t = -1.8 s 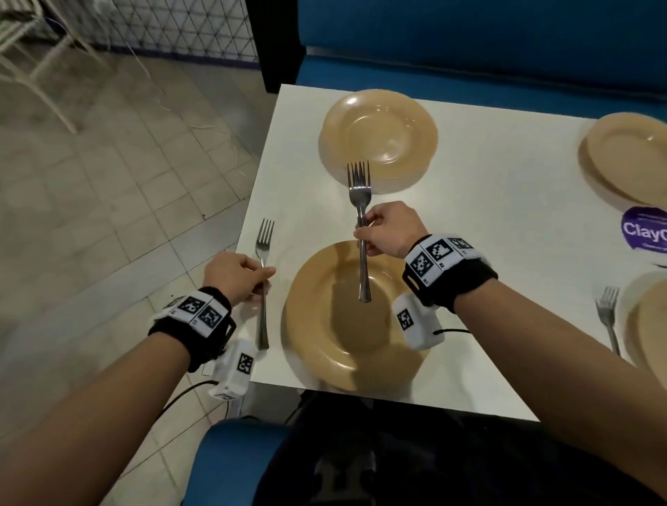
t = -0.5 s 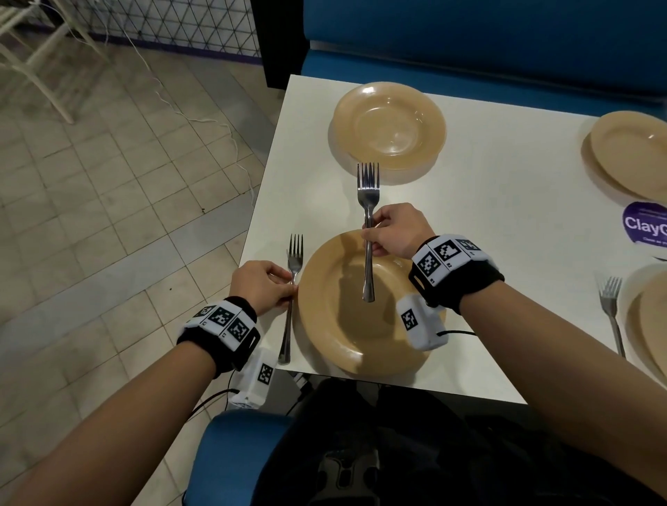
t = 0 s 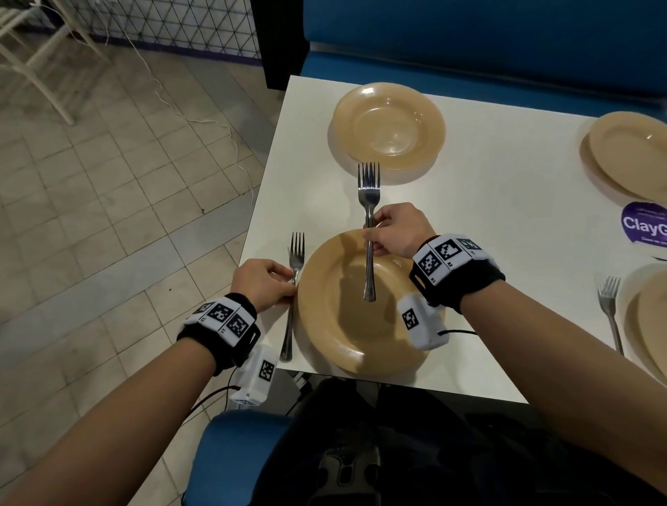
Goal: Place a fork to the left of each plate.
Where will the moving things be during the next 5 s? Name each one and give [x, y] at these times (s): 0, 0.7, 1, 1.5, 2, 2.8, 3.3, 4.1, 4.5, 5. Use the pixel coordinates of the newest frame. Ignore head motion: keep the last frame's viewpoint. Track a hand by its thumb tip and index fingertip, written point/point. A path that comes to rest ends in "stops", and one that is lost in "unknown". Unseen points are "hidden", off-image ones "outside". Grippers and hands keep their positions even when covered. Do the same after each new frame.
silver fork: [293, 295] [291, 295] [287, 350] [287, 350] hidden hidden hidden hidden hidden hidden
silver fork: [370, 230] [369, 231] [383, 201] [574, 167] [661, 185] outside outside outside outside outside
silver fork: [370, 230] [369, 231] [387, 199] [603, 161] outside outside outside outside stops
left hand: [299, 292]/[294, 279] [292, 280]/[289, 271] [345, 196]/[344, 198] [569, 178]/[567, 183] outside outside outside outside/[665, 150] [666, 156]/[666, 152] [662, 155]/[661, 152]
right hand: [364, 234]/[365, 231] [364, 234]/[365, 230] [378, 202]/[381, 202] [565, 172]/[580, 173] outside outside outside outside outside outside

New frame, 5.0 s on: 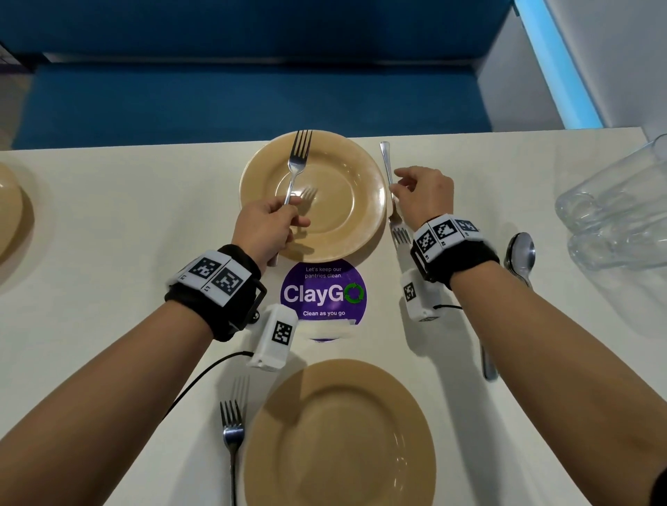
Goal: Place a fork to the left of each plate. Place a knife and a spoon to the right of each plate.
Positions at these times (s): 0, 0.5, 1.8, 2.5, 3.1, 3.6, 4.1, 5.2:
silver fork: [290, 192] [184, 227] [73, 220] [59, 226] [61, 224] [52, 211] stops
left hand: [291, 207]/[302, 199] [179, 226]/[176, 242] [53, 204]/[68, 203] [35, 206]/[55, 213] [35, 201]/[58, 208] [55, 195]/[71, 170] [444, 326]/[437, 313] [493, 309]/[480, 294]
right hand: [395, 184]/[397, 169] [188, 225]/[183, 226] [75, 216]/[79, 209] [58, 219]/[63, 215] [57, 216]/[62, 212] [93, 196]/[118, 178] [486, 296]/[496, 281] [538, 313]/[543, 316]

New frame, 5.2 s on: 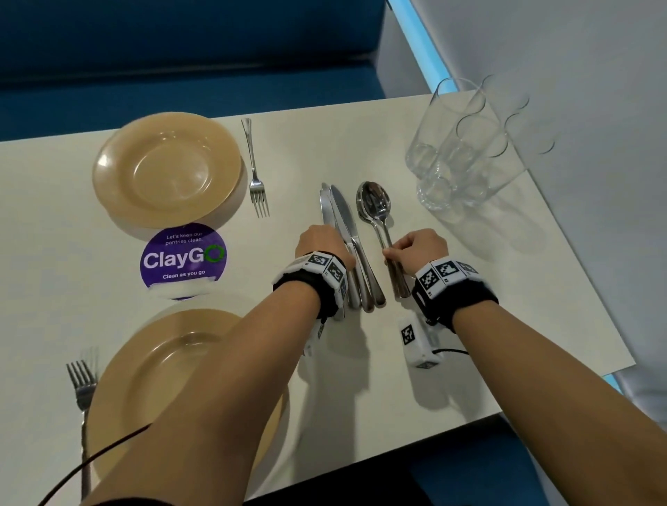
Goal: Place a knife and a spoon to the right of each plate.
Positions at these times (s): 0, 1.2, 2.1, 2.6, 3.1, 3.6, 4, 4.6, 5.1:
silver table knife: [333, 240] [296, 296] [314, 344] [308, 356] [303, 369] [304, 374] stops
silver spoon: [385, 238] [343, 309] [340, 368] [329, 373] [324, 383] [323, 390] stops
left hand: [343, 251]/[335, 241] [301, 297]/[312, 308] [325, 355]/[308, 354] [307, 365]/[297, 348] [307, 378]/[297, 364] [305, 381]/[298, 370] [308, 382]/[298, 372] [305, 378]/[295, 371] [303, 380]/[294, 371]
right hand: [385, 250]/[391, 253] [338, 312]/[344, 319] [330, 375]/[337, 350] [327, 366]/[327, 347] [324, 374]/[326, 358] [323, 378]/[323, 362] [321, 380]/[321, 364] [319, 377]/[318, 356] [315, 379]/[315, 358]

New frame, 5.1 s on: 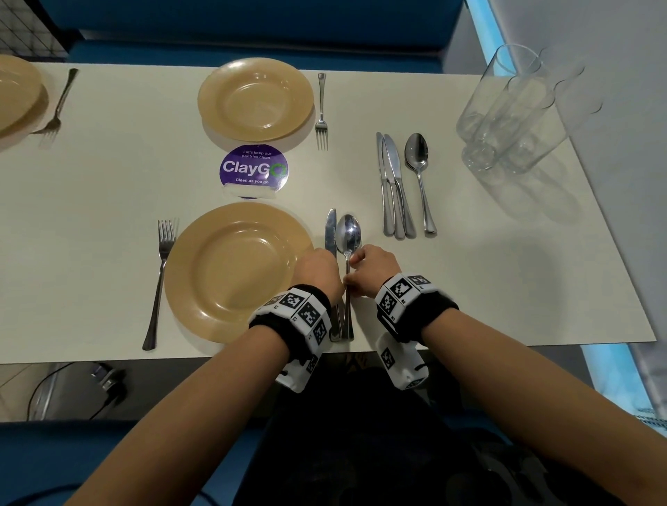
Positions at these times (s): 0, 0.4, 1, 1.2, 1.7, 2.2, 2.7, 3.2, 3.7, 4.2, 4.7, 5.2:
silver table knife: [332, 266] [330, 282] stops
silver table knife: hidden hidden [386, 176] [385, 177] [382, 171] [372, 141] [122, 148] outside [12, 262] [2, 269] outside outside
silver spoon: [422, 184] [422, 184] [422, 184] [421, 184] [422, 186] [417, 155] [186, 148] [45, 240] [31, 257] [18, 271] outside outside
left hand: [334, 274]/[328, 268] [338, 263]/[328, 251] [388, 174]/[386, 183] [387, 173]/[384, 181] [393, 170]/[383, 170] [378, 142]/[381, 157] [138, 152]/[147, 159] [19, 248]/[7, 259] [24, 266]/[19, 277] [14, 273]/[13, 268] outside outside
right hand: [344, 280]/[346, 265] [353, 265]/[355, 256] [422, 185]/[430, 180] [424, 191]/[427, 191] [417, 192]/[424, 192] [410, 170]/[409, 173] [180, 162]/[186, 157] [42, 254]/[46, 245] [31, 272]/[41, 261] [26, 268]/[41, 263] [4, 284]/[8, 277] [1, 279]/[12, 271]

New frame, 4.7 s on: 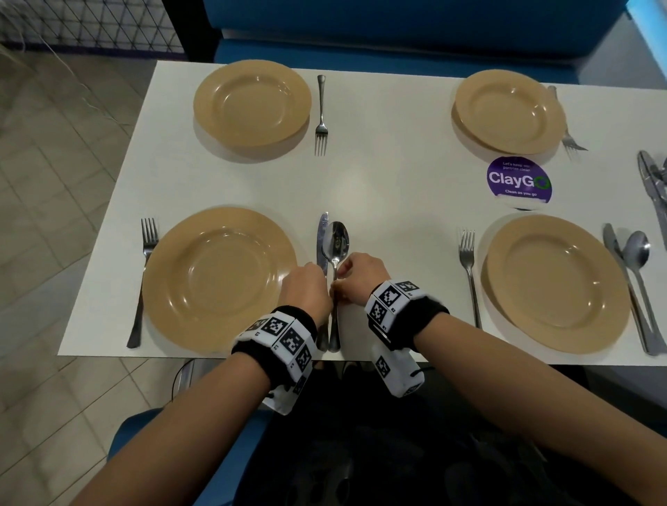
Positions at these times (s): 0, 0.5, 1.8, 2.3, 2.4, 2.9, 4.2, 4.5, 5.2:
silver table knife: [322, 276] [317, 276] [315, 275] [317, 276] [316, 276] [307, 296] stops
silver spoon: [336, 284] [331, 281] [328, 281] [330, 282] [329, 281] [321, 297] stops
silver table knife: hidden hidden hidden hidden hidden hidden [663, 186] outside [636, 153]
left hand: [322, 289]/[318, 283] [319, 289]/[313, 277] [313, 293]/[310, 279] [317, 294]/[312, 280] [317, 293]/[312, 279] [353, 235]/[347, 215] outside/[647, 189] outside/[661, 193] [635, 157]/[640, 167]
right hand: [337, 284]/[338, 278] [331, 280]/[333, 271] [327, 289]/[330, 276] [329, 289]/[332, 274] [329, 288]/[332, 274] [364, 229]/[373, 221] outside outside [650, 156]/[655, 146]

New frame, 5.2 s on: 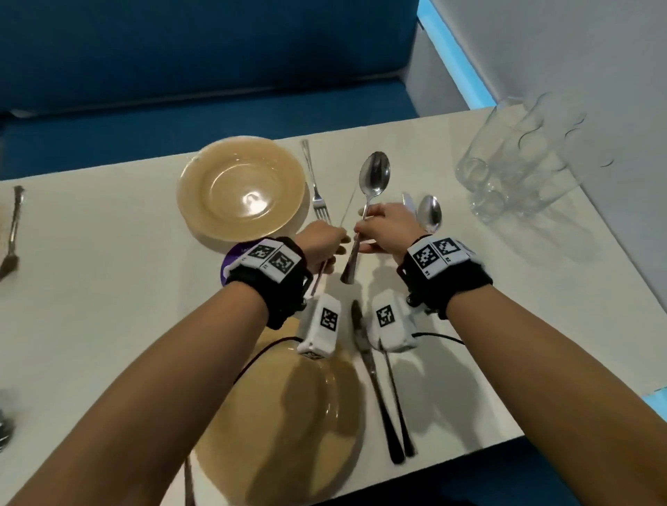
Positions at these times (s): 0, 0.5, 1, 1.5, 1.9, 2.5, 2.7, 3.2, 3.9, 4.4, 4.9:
silver table knife: [338, 232] [103, 230] [23, 215] [65, 216] [79, 212] [141, 195] [142, 205] [148, 219] [159, 219] [165, 215] [170, 216]
silver spoon: [364, 217] [157, 236] [109, 192] [109, 225] [109, 243] [114, 233] [121, 233] [103, 227] [118, 211] [129, 206] [130, 207]
left hand: [345, 232]/[351, 244] [120, 250]/[113, 270] [10, 216]/[52, 240] [52, 227]/[74, 223] [62, 209]/[60, 197] [133, 235]/[108, 220] [137, 221]/[120, 221] [124, 224]/[113, 218] [134, 214]/[129, 193] [143, 202]/[141, 186] [143, 206]/[143, 188]
right hand: [359, 228]/[357, 219] [140, 242]/[174, 225] [120, 203]/[118, 206] [114, 228]/[118, 224] [84, 220]/[84, 219] [121, 195]/[142, 194] [131, 207]/[148, 205] [138, 216]/[149, 217] [154, 206]/[157, 206] [167, 201]/[165, 203] [169, 203]/[169, 202]

